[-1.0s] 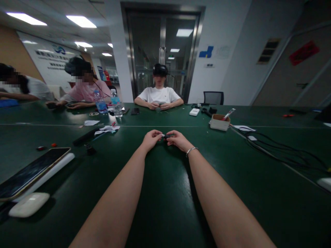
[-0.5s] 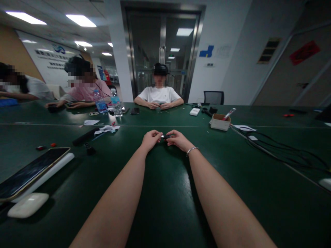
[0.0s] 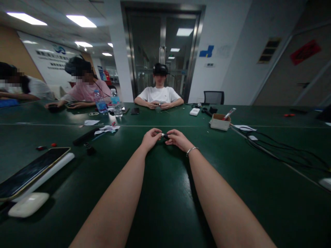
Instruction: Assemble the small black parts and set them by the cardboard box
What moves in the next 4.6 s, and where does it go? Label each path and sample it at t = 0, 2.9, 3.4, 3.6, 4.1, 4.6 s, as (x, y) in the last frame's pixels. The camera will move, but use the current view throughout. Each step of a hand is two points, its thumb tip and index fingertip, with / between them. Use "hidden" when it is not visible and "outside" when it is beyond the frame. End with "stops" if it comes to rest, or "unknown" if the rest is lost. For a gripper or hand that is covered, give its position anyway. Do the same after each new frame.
small black part with metal ring: (165, 136) (218, 141) (218, 141) (219, 141) (220, 141) (222, 140)
small black part with metal ring: (91, 149) hidden hidden (163, 135) (162, 136) (160, 133)
right hand: (168, 136)/(168, 133) (216, 136)/(220, 135) (216, 137)/(220, 136) unknown

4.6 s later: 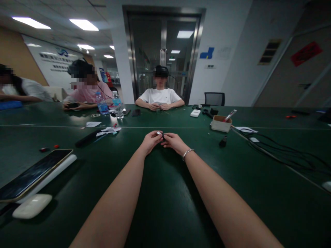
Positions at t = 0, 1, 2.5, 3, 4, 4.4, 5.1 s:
small black part with metal ring: (161, 136) (165, 139) stops
left hand: (163, 135)/(162, 132) (163, 136)/(161, 144) (163, 138)/(161, 140) (161, 136)/(159, 144) (162, 137)/(161, 140) (161, 142)/(162, 139) (162, 141)/(161, 136)
right hand: (162, 135)/(162, 135) (169, 140)/(168, 136) stops

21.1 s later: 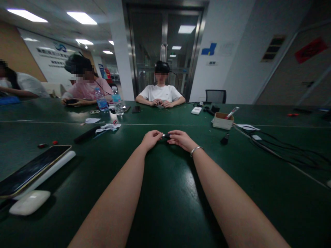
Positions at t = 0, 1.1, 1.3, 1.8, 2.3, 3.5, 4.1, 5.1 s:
small black part with metal ring: (225, 140) (225, 140) (225, 140) (225, 140) (225, 140) hidden (171, 137) (170, 137)
small black part with metal ring: (167, 136) (165, 136) (164, 137) (165, 136) (164, 137) (127, 138) (84, 148) (85, 148)
left hand: (163, 134)/(162, 136) (163, 133)/(163, 134) (163, 135)/(164, 134) (163, 135)/(164, 134) (162, 132)/(161, 135) (132, 131)/(131, 133) (86, 140)/(86, 142) (89, 145)/(82, 143)
right hand: (170, 137)/(169, 133) (167, 140)/(165, 136) (167, 140)/(164, 137) (166, 140)/(165, 137) (166, 140)/(164, 135) (212, 136)/(222, 130) (168, 140)/(169, 138) (166, 142)/(166, 138)

